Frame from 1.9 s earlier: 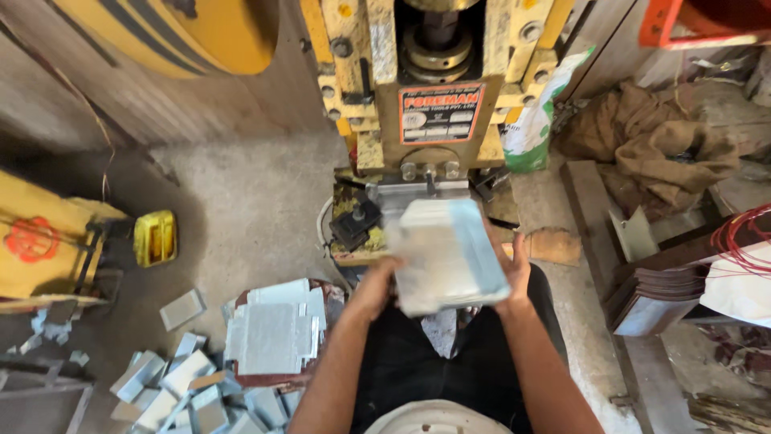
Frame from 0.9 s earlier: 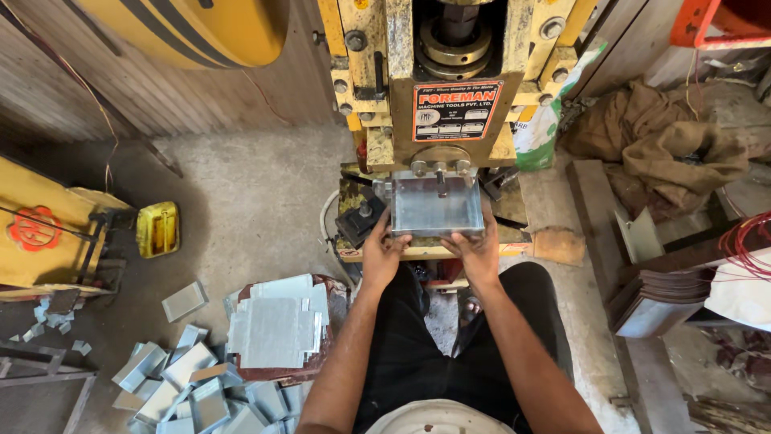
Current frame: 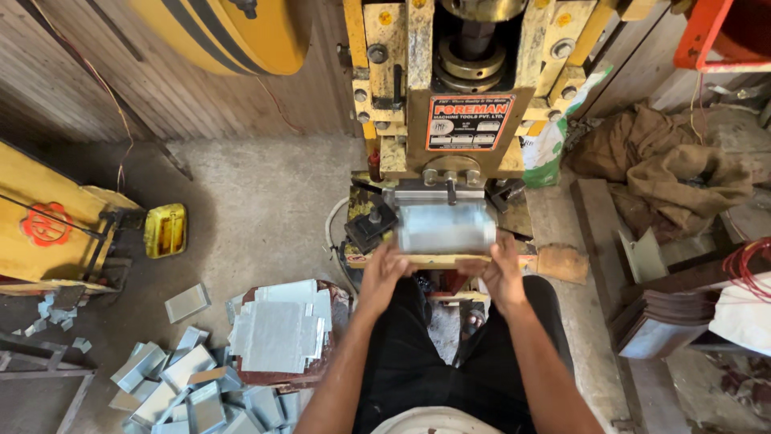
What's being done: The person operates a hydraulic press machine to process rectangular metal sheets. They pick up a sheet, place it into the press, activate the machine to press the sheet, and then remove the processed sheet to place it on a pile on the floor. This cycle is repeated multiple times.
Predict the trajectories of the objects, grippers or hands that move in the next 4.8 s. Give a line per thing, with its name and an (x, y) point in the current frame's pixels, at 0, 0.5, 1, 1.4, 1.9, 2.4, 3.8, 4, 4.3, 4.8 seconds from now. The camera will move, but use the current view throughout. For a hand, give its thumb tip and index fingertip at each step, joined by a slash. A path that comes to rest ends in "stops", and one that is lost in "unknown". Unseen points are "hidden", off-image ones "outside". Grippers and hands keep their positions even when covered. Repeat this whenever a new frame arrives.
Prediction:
galvanized metal sheet: (445, 229) (349, 316) (175, 402) stops
galvanized metal sheet: (275, 334) (275, 334) (275, 334) (275, 334) (274, 329) (274, 329) (268, 323) (264, 325) (264, 331) (282, 283)
left hand: (404, 260)/(395, 236) (332, 332)/(333, 334) (241, 387)/(258, 379) (267, 355)/(269, 362) (281, 345)/(279, 354) (313, 335)/(289, 315) (307, 347)/(296, 336) (270, 356)/(260, 361) (260, 337)/(253, 348) (275, 327)/(278, 326)
right hand: (493, 245)/(492, 234) (385, 321)/(382, 295) (371, 322)/(364, 317) (406, 308)/(400, 303) (413, 307)/(406, 305) (413, 306)/(407, 306) (420, 306)/(414, 307) (417, 306)/(411, 307) (411, 303)/(404, 300) (424, 304)/(415, 301)

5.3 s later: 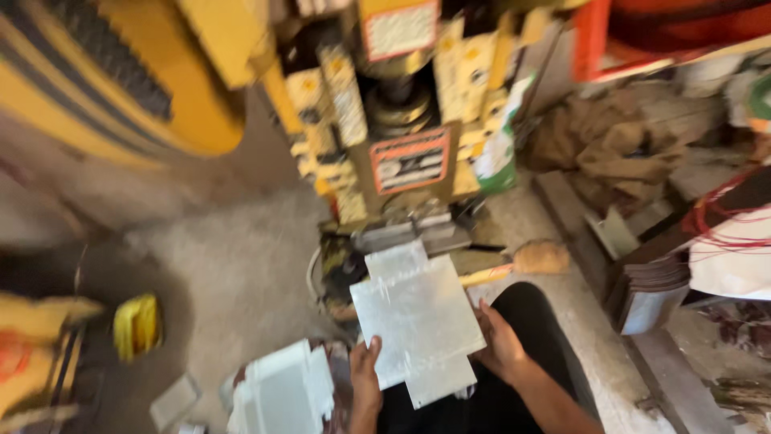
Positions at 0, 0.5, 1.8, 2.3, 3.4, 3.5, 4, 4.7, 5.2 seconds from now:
galvanized metal sheet: (417, 323) (396, 310) (415, 294) (437, 285) (406, 292) stops
left hand: (381, 349)/(379, 344) (363, 329)/(364, 323) (342, 323)/(372, 314) (373, 335)/(404, 316) (363, 333)/(372, 328) (360, 332)/(372, 330) (352, 327)/(385, 323) (382, 327)/(382, 316) (392, 351)/(398, 336)
right hand: (481, 302)/(453, 302) (446, 329)/(438, 316) (493, 277)/(467, 271) (468, 309)/(457, 300) (465, 308)/(453, 293) (470, 302)/(453, 292) (449, 270)/(437, 274) (426, 321)/(421, 324) (426, 320)/(423, 320)

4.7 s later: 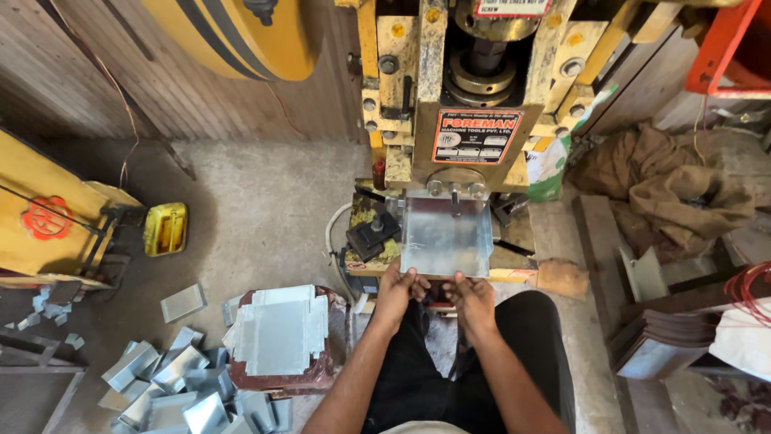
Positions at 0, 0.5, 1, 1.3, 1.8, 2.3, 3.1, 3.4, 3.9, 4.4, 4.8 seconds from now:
galvanized metal sheet: (446, 237) (445, 237) (450, 223) (447, 233) (455, 259) (447, 229) (452, 220) (443, 272) (286, 348) hidden hidden
left hand: (411, 269)/(414, 259) (415, 293)/(425, 282) (446, 290)/(449, 289) (453, 250)/(460, 270) (383, 261)/(426, 257) (413, 258)/(401, 232) (425, 250)/(404, 215) (394, 294)/(400, 296) (288, 367)/(297, 372) (256, 369)/(266, 371) (263, 343)/(271, 351)
right hand: (456, 276)/(451, 278) (457, 275)/(454, 274) (466, 281)/(468, 268) (506, 283)/(478, 282) (500, 267)/(502, 249) (470, 257)/(491, 232) (488, 240)/(492, 222) (488, 276)/(488, 271) (346, 361)/(340, 341) (379, 338)/(372, 331) (419, 324)/(412, 321)

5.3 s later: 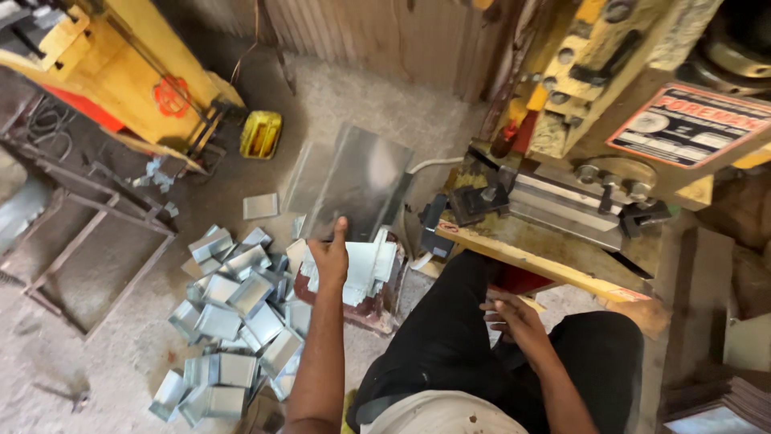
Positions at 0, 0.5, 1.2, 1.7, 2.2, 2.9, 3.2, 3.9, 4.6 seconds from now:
galvanized metal sheet: (352, 184) (536, 306) (556, 241) (558, 241) (567, 229) (565, 242) (552, 224) (559, 230) (605, 247)
left hand: (340, 221)/(339, 217) (512, 328)/(536, 327) (519, 248)/(523, 241) (506, 232)/(525, 241) (499, 229)/(538, 244) (537, 260)/(535, 242) (511, 242)/(508, 256) (497, 232)/(517, 251) (539, 257)/(554, 259)
right hand: (500, 301)/(490, 294) (598, 333)/(570, 299) (621, 292)/(623, 271) (644, 285)/(629, 267) (665, 254)/(621, 244) (663, 312)/(662, 297) (610, 281)/(610, 260) (674, 281)/(616, 258) (654, 284)/(654, 275)

